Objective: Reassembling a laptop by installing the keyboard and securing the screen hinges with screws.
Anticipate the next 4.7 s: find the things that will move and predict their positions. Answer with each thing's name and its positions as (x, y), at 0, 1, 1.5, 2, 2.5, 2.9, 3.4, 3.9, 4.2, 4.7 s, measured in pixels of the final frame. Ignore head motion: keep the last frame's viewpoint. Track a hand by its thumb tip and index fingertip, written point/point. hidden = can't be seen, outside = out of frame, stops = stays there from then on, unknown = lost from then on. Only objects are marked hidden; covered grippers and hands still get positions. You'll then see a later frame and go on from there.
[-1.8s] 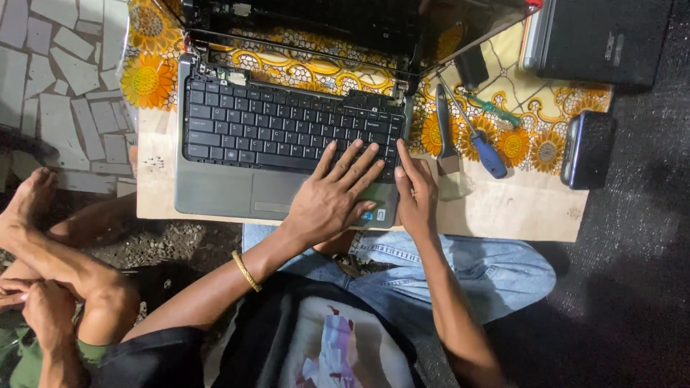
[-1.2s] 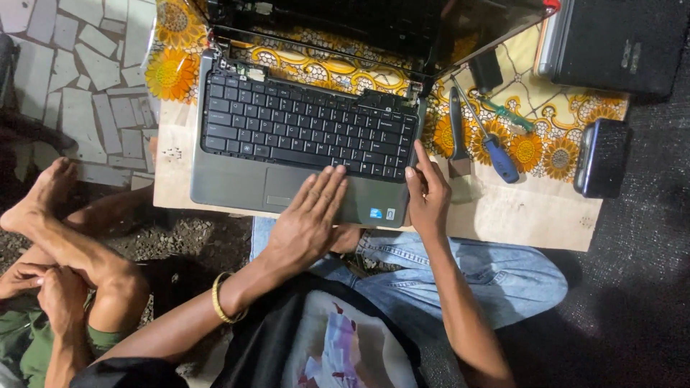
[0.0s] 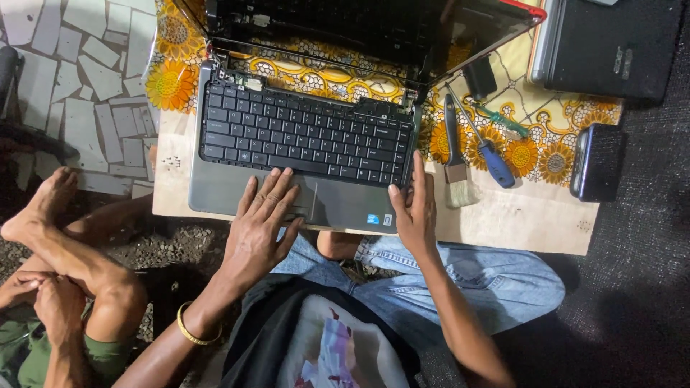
small metal piece holding screws: hidden hidden hidden hidden hidden hidden (511, 179) (427, 222) (422, 223) (417, 218)
left hand: (302, 220)/(300, 185) (375, 231)/(375, 173) (357, 240)/(365, 184) (356, 240)/(365, 185) (359, 239)/(367, 182) (361, 236)/(366, 180) (364, 224)/(366, 179) (402, 233)/(405, 214) (411, 228)/(415, 222) (411, 221)/(415, 216)
right hand: (395, 185)/(417, 152) (367, 205)/(412, 153) (380, 208)/(409, 164) (448, 195)/(450, 174) (507, 132)/(529, 122) (507, 140)/(522, 133) (496, 183)/(513, 163) (423, 224)/(438, 216) (415, 229)/(424, 211) (411, 223)/(422, 202)

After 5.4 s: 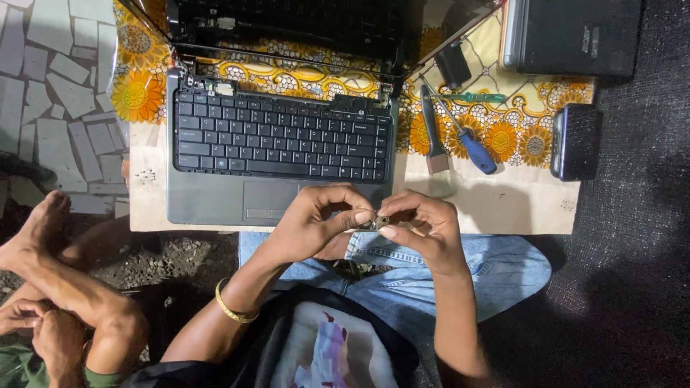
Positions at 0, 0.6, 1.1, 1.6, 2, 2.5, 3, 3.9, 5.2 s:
small metal piece holding screws: (379, 221) (376, 217) (470, 182) (466, 184) (435, 212) (405, 217) (397, 212) stops
left hand: (368, 216)/(374, 216) (359, 207)/(365, 210) (347, 203)/(350, 201) (331, 200)/(335, 196) (345, 206)/(345, 204) (398, 225)/(401, 221) (387, 218)/(392, 214) (375, 211)/(384, 209) (382, 212)/(387, 208)
right hand: (381, 229)/(383, 212) (382, 222)/(385, 207) (471, 186)/(476, 174) (467, 192)/(473, 174) (437, 216)/(440, 196) (405, 224)/(408, 210) (398, 218)/(402, 203) (393, 211)/(397, 199) (397, 215)/(398, 198)

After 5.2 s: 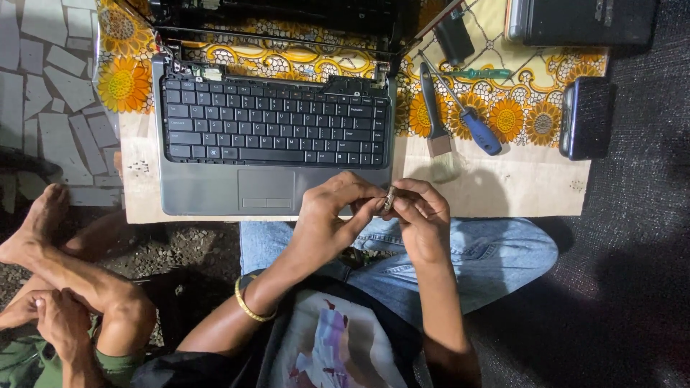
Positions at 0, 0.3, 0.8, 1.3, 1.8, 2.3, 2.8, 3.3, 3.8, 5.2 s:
blue-handled screwdriver: (471, 121) (471, 121) (471, 121) (471, 121) (471, 121) (471, 121) (471, 121) (471, 121) (471, 121) (234, 194)
small metal piece holding screws: (389, 199) (385, 205) (383, 200) (379, 203) (373, 206) (479, 182) (482, 174) stops
left hand: (379, 200)/(384, 196) (380, 200)/(382, 199) (377, 199)/(378, 199) (367, 201)/(371, 199) (365, 206)/(368, 207) (286, 180)/(289, 182) (283, 180)/(287, 176) (339, 202)/(344, 195) (409, 166)/(414, 151) (232, 188)/(196, 141)
right hand: (397, 201)/(397, 183) (394, 201)/(395, 185) (390, 201)/(390, 184) (385, 203)/(385, 188) (379, 206)/(378, 192) (481, 182)/(486, 172) (488, 178)/(492, 170) (344, 204)/(346, 187) (427, 194)/(424, 188) (398, 173)/(385, 184)

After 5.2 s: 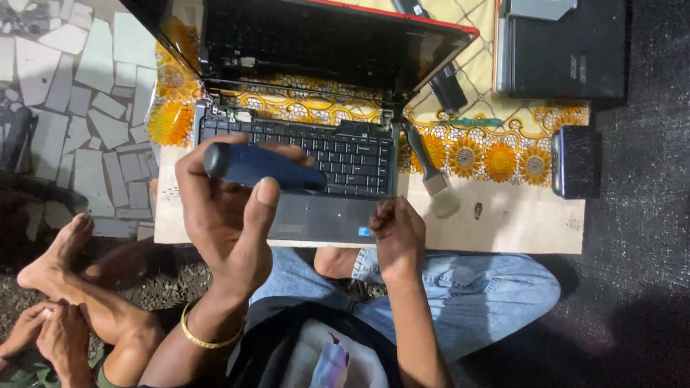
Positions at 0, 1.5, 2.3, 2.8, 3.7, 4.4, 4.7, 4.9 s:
blue-handled screwdriver: (278, 172) (337, 107) (356, 94) (389, 90) hidden hidden (387, 85) (389, 85)
left hand: (268, 182)/(243, 149) (343, 120)/(324, 86) (362, 107)/(352, 75) (393, 111)/(406, 84) (409, 115)/(425, 73) (403, 105)/(407, 69) (402, 110)/(406, 81) (395, 108)/(413, 65)
right hand: (401, 199)/(389, 210) (397, 191)/(379, 192) (396, 194)/(381, 194) (394, 161)/(409, 123) (400, 116)/(394, 108) (383, 93)/(387, 84) (392, 108)/(392, 97) (393, 107)/(388, 95)

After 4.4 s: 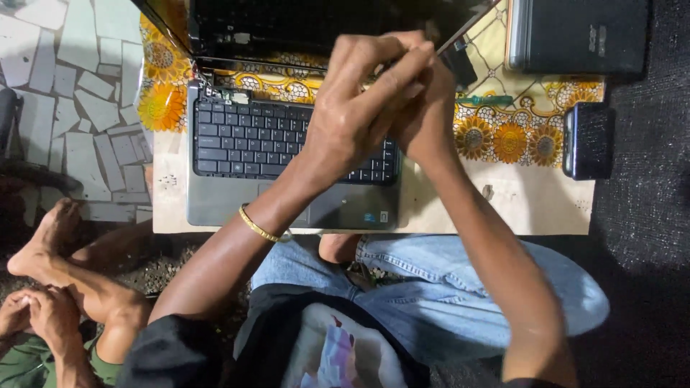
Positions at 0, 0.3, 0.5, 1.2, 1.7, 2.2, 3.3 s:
blue-handled screwdriver: hidden (398, 61) (400, 61) (407, 60) (411, 60) (406, 84) (398, 79)
left hand: (415, 85)/(421, 44) (415, 90)/(419, 58) (407, 89)/(429, 40) (421, 79)/(433, 42) (416, 86)/(437, 51) (427, 90)/(419, 59) (405, 89)/(389, 69)
right hand: (390, 70)/(394, 60) (399, 87)/(399, 74) (400, 85)/(395, 72) (409, 115)/(402, 83) (402, 110)/(400, 97) (405, 108)/(393, 82) (392, 130)/(390, 115)

